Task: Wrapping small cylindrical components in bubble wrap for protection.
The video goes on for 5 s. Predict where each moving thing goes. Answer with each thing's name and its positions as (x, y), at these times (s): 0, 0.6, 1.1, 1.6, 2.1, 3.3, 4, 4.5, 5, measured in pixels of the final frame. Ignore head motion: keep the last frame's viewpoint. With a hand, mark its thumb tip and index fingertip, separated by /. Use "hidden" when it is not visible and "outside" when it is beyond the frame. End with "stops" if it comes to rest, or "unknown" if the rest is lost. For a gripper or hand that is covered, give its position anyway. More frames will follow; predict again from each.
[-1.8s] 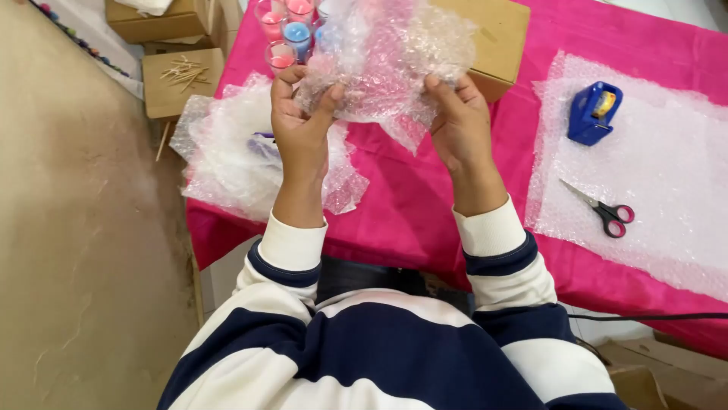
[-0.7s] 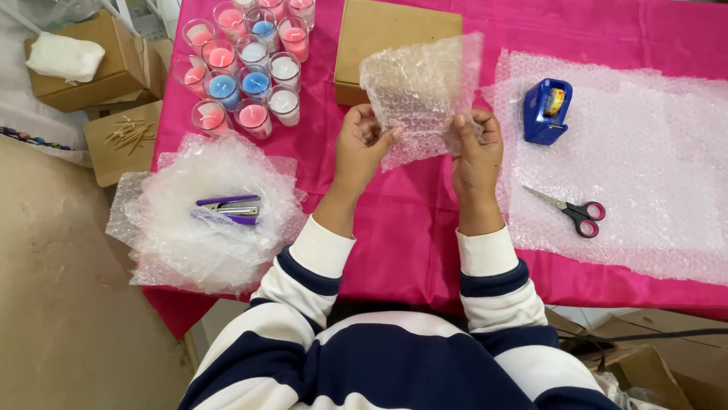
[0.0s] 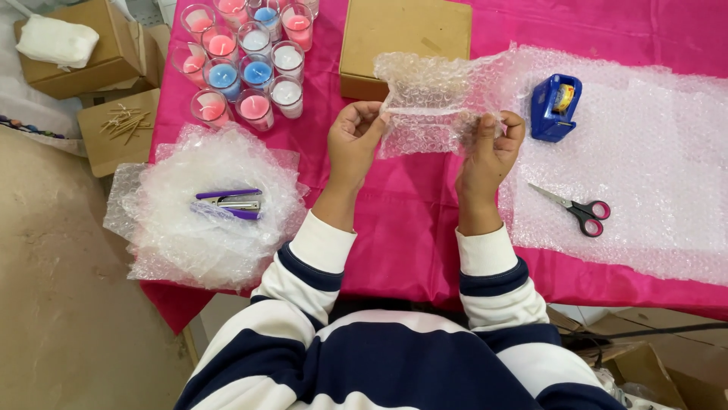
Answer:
small bubble wrap sheet: (438, 105) (436, 113) (433, 124) (423, 145) (414, 144) (408, 146) (414, 151) (411, 151) (426, 145)
left hand: (386, 115)/(380, 105) (403, 128)/(396, 118) (426, 152)/(426, 112) (411, 136)/(421, 118) (405, 131)/(403, 123) (402, 136)/(396, 137) (404, 135)/(400, 130) (401, 132)/(397, 131) (396, 128)/(397, 126)
right hand: (492, 119)/(499, 120) (401, 145)/(407, 133) (433, 128)/(435, 123) (423, 132)/(449, 110) (428, 133)/(428, 121) (429, 129)/(431, 125) (436, 128)/(437, 120) (422, 137)/(432, 125) (464, 118)/(464, 120)

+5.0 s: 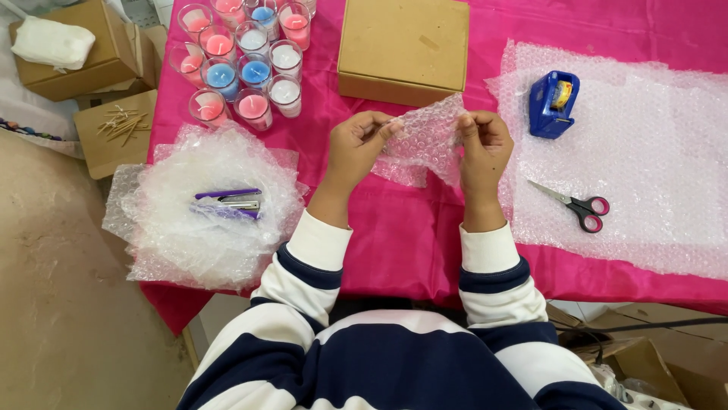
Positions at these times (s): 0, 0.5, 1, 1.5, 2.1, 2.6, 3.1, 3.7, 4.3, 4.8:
small bubble wrap sheet: (425, 141) (409, 148) (394, 156) (435, 137) (450, 127) (415, 110) (406, 95) (397, 99) stops
left hand: (395, 125)/(396, 122) (379, 111)/(381, 111) (371, 104)/(372, 103) (370, 104)/(361, 91) (408, 126)/(418, 147) (371, 109)/(364, 112) (314, 90)/(350, 98) (388, 114)/(400, 107) (397, 121)/(410, 113) (392, 121)/(407, 117)
right hand: (463, 114)/(463, 116) (429, 137)/(435, 125) (431, 148)/(438, 119) (466, 128)/(477, 129) (459, 139)/(468, 122) (441, 135)/(445, 128) (446, 134)/(447, 132) (435, 128)/(447, 106) (422, 131)/(426, 125) (419, 133)/(425, 127)

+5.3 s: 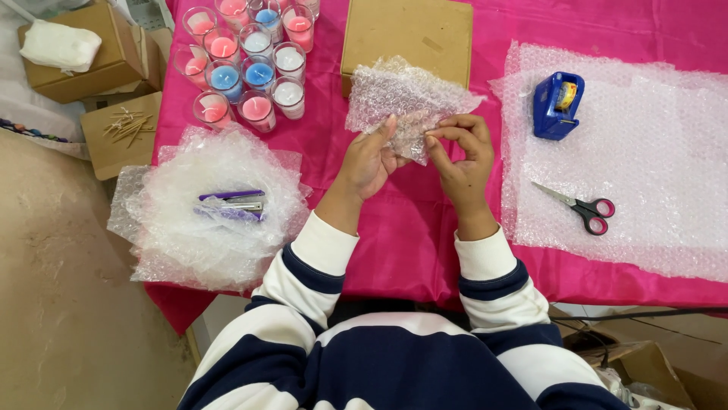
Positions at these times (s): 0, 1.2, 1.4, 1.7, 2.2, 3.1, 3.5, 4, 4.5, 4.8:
small bubble wrap sheet: (406, 105) (398, 125) (408, 139) (442, 190) (455, 216) (433, 223) (424, 209) (424, 183) (453, 178) (430, 190)
left hand: (390, 123)/(406, 122) (373, 107)/(377, 108) (380, 112)/(383, 112) (407, 156)/(427, 172) (330, 174)/(390, 166) (378, 181)/(388, 175) (370, 181)/(369, 173) (368, 161)/(357, 155) (353, 158)/(411, 196) (387, 183)/(387, 175)
right hand: (429, 137)/(432, 133) (689, 290)/(696, 279) (712, 333)/(712, 316) (566, 264)/(646, 209) (524, 191)/(524, 192) (489, 188)/(482, 199) (467, 182)/(467, 195) (474, 153)/(481, 161) (474, 204)/(482, 204) (433, 234)/(439, 231)

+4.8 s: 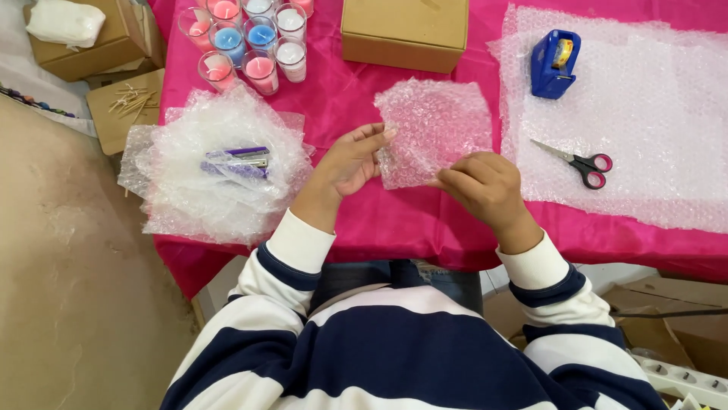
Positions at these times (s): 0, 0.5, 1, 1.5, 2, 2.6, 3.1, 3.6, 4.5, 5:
small bubble wrap sheet: (432, 131) (417, 144) (417, 151) (414, 151) (414, 153) (414, 153) (414, 153) (414, 153) (422, 127) (422, 127)
white candle in glass: (291, 60) (291, 60) (291, 60) (291, 60) (291, 60) (295, 58) (305, 68) (410, 126) (416, 162) (414, 169)
left hand: (390, 134)/(390, 127) (392, 166)/(374, 135) (373, 150)/(351, 115) (397, 194)/(394, 147) (366, 152)/(351, 100) (305, 69)/(282, 28) (308, 85)/(290, 46) (404, 143)/(395, 101) (391, 156)/(394, 127) (382, 155)/(391, 131)
right hand: (436, 178)/(442, 175) (436, 164)/(446, 142) (416, 188)/(424, 146) (421, 191)/(428, 141) (427, 185)/(433, 131) (432, 181)/(439, 134) (435, 179)/(442, 132) (410, 161)/(426, 113) (422, 175)/(422, 149) (422, 180)/(417, 155)

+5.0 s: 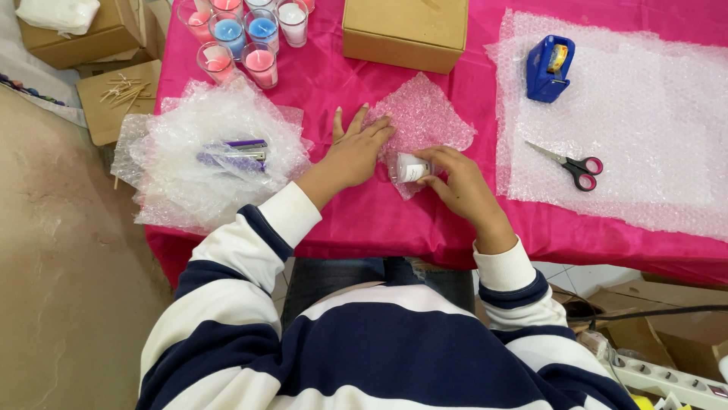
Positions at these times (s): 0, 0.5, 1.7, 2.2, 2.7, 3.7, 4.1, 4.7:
left hand: (379, 154)/(389, 130) (418, 185)/(407, 172) (414, 196)/(420, 168) (411, 183)/(411, 157) (412, 173)/(409, 151) (405, 176)/(415, 161) (401, 173)/(416, 153) (401, 169)/(416, 151)
right hand: (419, 180)/(415, 154) (418, 182)/(416, 155) (416, 182)/(420, 157) (416, 177)/(416, 157) (421, 177)/(422, 170) (423, 174)/(423, 157) (441, 142)/(444, 120) (437, 116)/(450, 108)

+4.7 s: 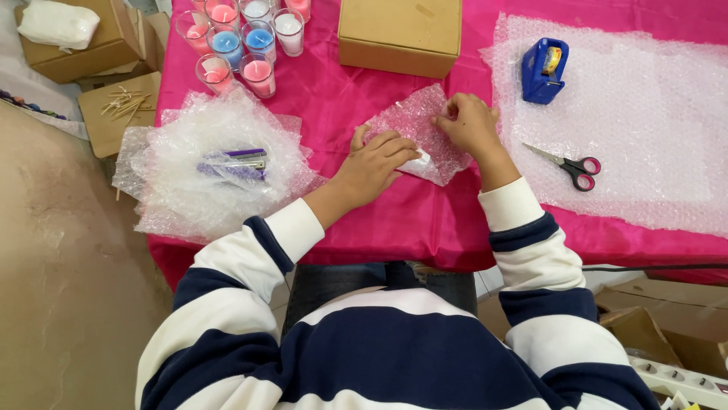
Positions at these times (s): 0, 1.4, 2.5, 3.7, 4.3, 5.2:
small bubble wrap sheet: (421, 134) (412, 141) (411, 159) (416, 157) (421, 126) (414, 125)
white candle in glass: (415, 162) (412, 159) (411, 160) (414, 157) (417, 126) (413, 125)
left hand: (398, 174)/(413, 155) (399, 167)/(409, 146) (405, 169)/(404, 152) (402, 166)/(412, 148) (411, 129)/(409, 112) (403, 142)/(404, 119)
right hand: (433, 121)/(446, 113) (420, 174)/(437, 148) (424, 174)/(424, 149) (432, 168)/(431, 151) (429, 143)/(429, 114) (417, 146)/(420, 103)

